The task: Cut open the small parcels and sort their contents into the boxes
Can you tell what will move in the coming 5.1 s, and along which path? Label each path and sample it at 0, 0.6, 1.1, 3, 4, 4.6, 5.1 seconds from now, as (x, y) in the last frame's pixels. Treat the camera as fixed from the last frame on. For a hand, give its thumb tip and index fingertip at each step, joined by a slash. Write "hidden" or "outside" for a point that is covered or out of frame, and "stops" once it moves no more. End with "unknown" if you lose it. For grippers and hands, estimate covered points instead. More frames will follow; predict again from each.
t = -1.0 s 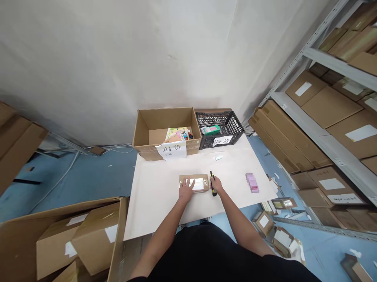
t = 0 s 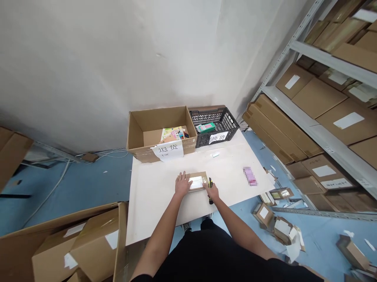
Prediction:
small cardboard parcel: (194, 182) (192, 183) (184, 184) (194, 183) (182, 186) stops
black and yellow utility knife: (210, 191) (207, 186) (204, 176) hidden (192, 194) (181, 176) hidden
left hand: (191, 182)/(189, 175) (186, 186)/(194, 178) (186, 191)/(185, 183) (192, 194)/(192, 188) (178, 190)/(173, 180) (183, 193)/(179, 178) (183, 193)/(177, 178)
right hand: (206, 183)/(209, 186) (199, 184)/(205, 183) (198, 170)/(201, 175) unknown

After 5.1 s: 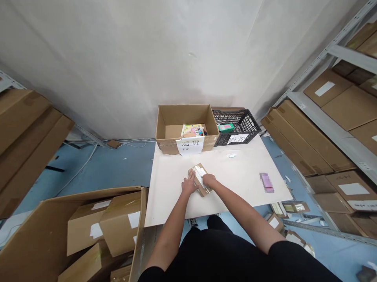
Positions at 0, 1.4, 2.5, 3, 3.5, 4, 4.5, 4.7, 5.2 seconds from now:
small cardboard parcel: (200, 179) (200, 178) (200, 177) (205, 177) (203, 173) (207, 174) (210, 176) stops
black and yellow utility knife: hidden (221, 193) (222, 197) (216, 170) (218, 173) (225, 180) (229, 190) (229, 191) (234, 199)
left hand: (199, 186)/(195, 172) (202, 187)/(202, 176) (204, 183)/(203, 173) (200, 181)/(196, 180) (199, 190)/(204, 177) (206, 185)/(211, 173) (216, 185)/(212, 173) (217, 184)/(213, 173) (215, 177)/(213, 170)

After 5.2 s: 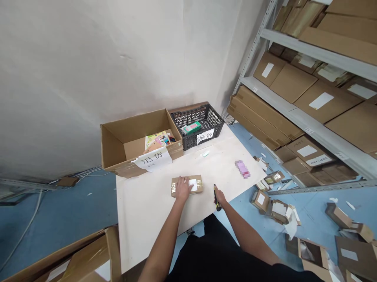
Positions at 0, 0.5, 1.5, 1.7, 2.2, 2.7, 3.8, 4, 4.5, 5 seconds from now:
small cardboard parcel: (187, 186) (192, 185) (201, 184) (198, 183) (200, 183) (198, 175) (182, 177) (183, 175) stops
black and yellow utility knife: (217, 198) (215, 172) stops
clear bubble wrap bag: hidden hidden hidden (216, 177) (216, 177) (216, 177) (181, 171) (179, 171) (180, 168) (186, 166)
left hand: (192, 185)/(188, 177) (191, 186)/(182, 186) (194, 187)/(194, 182) (191, 189)/(187, 184) (199, 193)/(198, 189) (207, 184)/(204, 189) (188, 192)/(188, 193) (188, 190)/(188, 191) (189, 187)/(189, 187) (190, 186)/(189, 187)
right hand: (215, 186)/(214, 193) (215, 172)/(218, 166) (199, 182)/(203, 168) (201, 180)/(201, 170) (204, 178)/(201, 177) (203, 170)/(196, 160) (189, 192)/(177, 177) (190, 190)/(178, 177) (185, 181)/(178, 173) unknown

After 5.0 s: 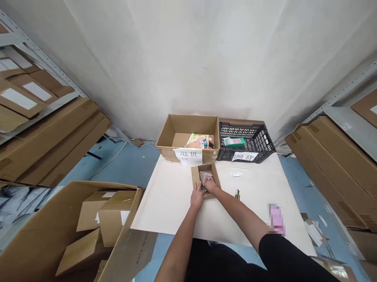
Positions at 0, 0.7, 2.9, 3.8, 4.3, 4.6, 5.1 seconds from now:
small cardboard parcel: (206, 180) (187, 184) (178, 185) stops
clear bubble wrap bag: (210, 175) (218, 177) (205, 192) stops
flat orange packet: hidden (213, 175) (219, 188) (220, 161) (219, 161) (215, 160) (209, 139)
left hand: (205, 196)/(205, 196) (184, 197)/(183, 199) (215, 187)/(216, 187) (230, 179)/(226, 165) (228, 177)/(224, 166) (219, 170)/(216, 160) (203, 142)/(201, 135)

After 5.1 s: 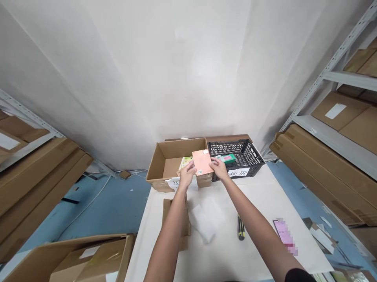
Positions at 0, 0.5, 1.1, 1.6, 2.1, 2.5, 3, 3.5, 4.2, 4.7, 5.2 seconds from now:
small cardboard parcel: (176, 221) (176, 221) (176, 221) (176, 221) (184, 228) (185, 228) (238, 232) outside hidden hidden hidden
clear bubble wrap bag: (207, 219) (209, 222) (215, 235) (211, 230) (189, 213) (187, 231) (237, 237) outside hidden hidden hidden
flat orange packet: (203, 162) (191, 171) (191, 171) (191, 171) hidden hidden hidden hidden hidden hidden hidden
left hand: (197, 169)/(194, 161) (203, 216)/(204, 211) (223, 241)/(217, 226) (200, 230)/(200, 222) (183, 252)/(184, 246) (180, 254)/(182, 255) (226, 257)/(232, 256) outside outside outside/(303, 273) outside
right hand: (210, 164)/(210, 160) (218, 206)/(215, 200) (220, 234)/(216, 228) (221, 227)/(219, 215) (176, 227)/(177, 219) (190, 249)/(184, 237) (237, 271)/(234, 255) outside outside outside outside

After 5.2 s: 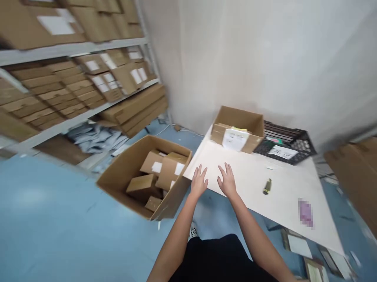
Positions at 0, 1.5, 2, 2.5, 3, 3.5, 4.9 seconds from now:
larger taped cardboard parcel: (171, 172) (164, 171) (161, 185) (148, 183) (138, 157) (209, 141) hidden
left hand: (205, 180)/(206, 169) (163, 173)/(158, 170) (162, 191)/(155, 188) (151, 191)/(141, 181) (137, 160)/(137, 152) (204, 144)/(205, 136) unknown
right hand: (219, 178)/(217, 167) (179, 163)/(175, 156) unknown

